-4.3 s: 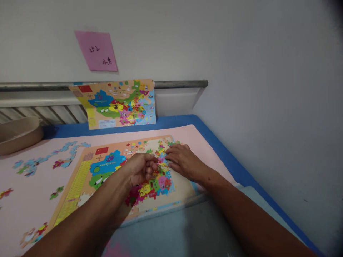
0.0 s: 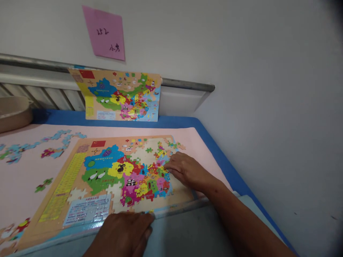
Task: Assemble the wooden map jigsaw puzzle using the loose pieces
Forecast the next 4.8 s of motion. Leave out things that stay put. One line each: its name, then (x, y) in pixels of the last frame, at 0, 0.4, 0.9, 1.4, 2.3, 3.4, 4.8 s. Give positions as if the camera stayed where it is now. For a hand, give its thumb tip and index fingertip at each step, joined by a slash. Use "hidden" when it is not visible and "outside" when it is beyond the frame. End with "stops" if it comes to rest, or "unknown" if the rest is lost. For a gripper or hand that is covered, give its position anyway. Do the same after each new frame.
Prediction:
left hand: (146, 227)/(153, 231) (145, 226)/(154, 228) (149, 223)/(153, 211) (148, 217)/(149, 201) (148, 216)/(149, 204) (150, 201)/(155, 190) (172, 150)/(168, 145)
right hand: (167, 168)/(167, 172) (166, 168)/(168, 171) (164, 166)/(159, 165) (174, 154)/(169, 153) (171, 156)/(169, 152) stops

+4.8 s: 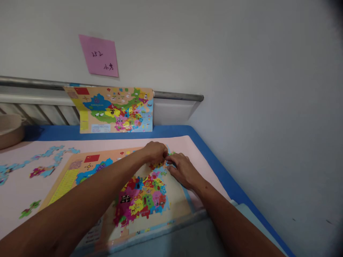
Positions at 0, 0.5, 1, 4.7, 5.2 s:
right hand: (169, 167)/(163, 161) (169, 167)/(163, 163) (169, 167)/(170, 169) (166, 166)/(164, 166) (168, 162)/(166, 163)

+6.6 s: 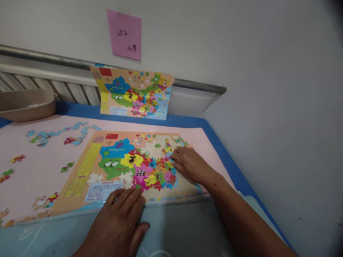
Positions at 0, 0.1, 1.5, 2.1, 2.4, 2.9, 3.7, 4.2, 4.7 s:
left hand: (144, 215)/(147, 200) (145, 215)/(147, 201) (137, 209)/(144, 190) (137, 210)/(144, 190) (138, 206)/(144, 191) (128, 192)/(136, 187) (135, 203)/(143, 198) (142, 221)/(145, 219) (151, 241)/(136, 240)
right hand: (174, 161)/(173, 162) (173, 162)/(172, 162) (170, 175)/(170, 162) (169, 175)/(169, 161) (170, 175)/(169, 161) (169, 173)/(170, 163) (169, 174)/(169, 162) (167, 171)/(169, 162) (176, 149)/(177, 154)

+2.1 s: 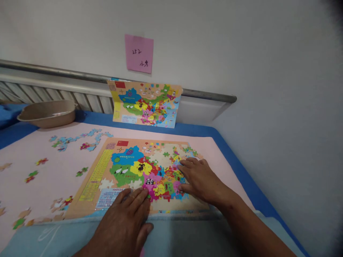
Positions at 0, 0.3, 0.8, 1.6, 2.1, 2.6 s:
left hand: (146, 221)/(153, 200) (147, 218)/(153, 201) (138, 202)/(145, 197) (145, 214)/(152, 209) (152, 234)/(155, 233) outside/(145, 255)
right hand: (179, 186)/(178, 171) (179, 186)/(178, 171) (179, 184)/(179, 173) (179, 185)/(178, 173) (177, 181)/(178, 172) (186, 159)/(186, 164)

